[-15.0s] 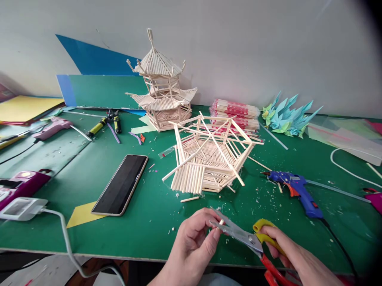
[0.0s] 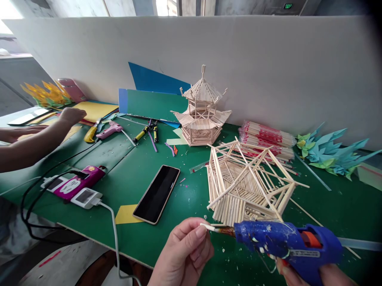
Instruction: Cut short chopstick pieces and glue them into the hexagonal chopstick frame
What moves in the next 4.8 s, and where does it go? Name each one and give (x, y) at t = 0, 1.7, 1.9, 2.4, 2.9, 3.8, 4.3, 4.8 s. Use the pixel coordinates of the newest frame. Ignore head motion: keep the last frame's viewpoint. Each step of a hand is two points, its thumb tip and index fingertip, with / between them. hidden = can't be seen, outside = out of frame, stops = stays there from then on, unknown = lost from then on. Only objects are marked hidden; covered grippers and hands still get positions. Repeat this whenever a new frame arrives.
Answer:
short chopstick piece: (207, 226) (211, 216) (210, 214) (210, 211) (212, 213) (213, 211) stops
left hand: (206, 225)/(209, 230) (207, 227)/(210, 215) (210, 224)/(209, 215) (214, 220)/(212, 213) (215, 221)/(214, 216) (213, 218)/(214, 218) (215, 219)/(216, 220) (208, 228)/(213, 217)

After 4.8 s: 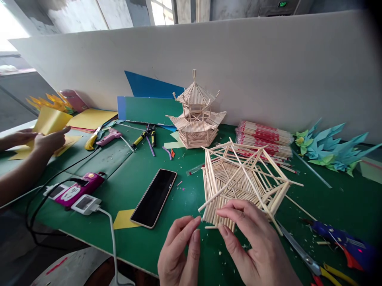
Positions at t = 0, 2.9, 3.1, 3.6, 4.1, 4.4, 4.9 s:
short chopstick piece: (323, 243) hidden hidden (294, 233) (262, 245) stops
short chopstick piece: (262, 225) (262, 225) (262, 225) (262, 225) (260, 222) (265, 224) (277, 226)
left hand: (198, 232)/(203, 220) (216, 248)/(224, 243) (213, 261)/(225, 261) (240, 283)/(254, 282) (244, 269)/(254, 270) (245, 271)/(252, 274) (243, 270)/(249, 278)
right hand: (225, 227)/(218, 214) (329, 243)/(320, 236) (326, 245)/(321, 243) (298, 240)/(291, 238) (268, 226)/(265, 229) (273, 230)/(266, 230) (278, 243)/(281, 252)

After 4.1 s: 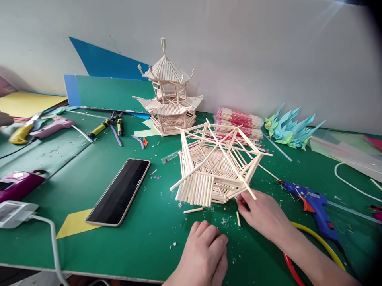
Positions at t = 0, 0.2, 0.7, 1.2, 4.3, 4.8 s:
short chopstick piece: (236, 199) (241, 198) (251, 198) (223, 248) (174, 193) (173, 196)
left hand: (221, 245)/(231, 244) (222, 247)/(229, 249) (220, 246)/(226, 252) (216, 238)/(220, 261) (171, 196)/(169, 211) (172, 202)/(168, 219)
right hand: (243, 201)/(240, 204) (248, 203)/(242, 205) (251, 213)/(254, 221) (225, 232)/(225, 244) unknown

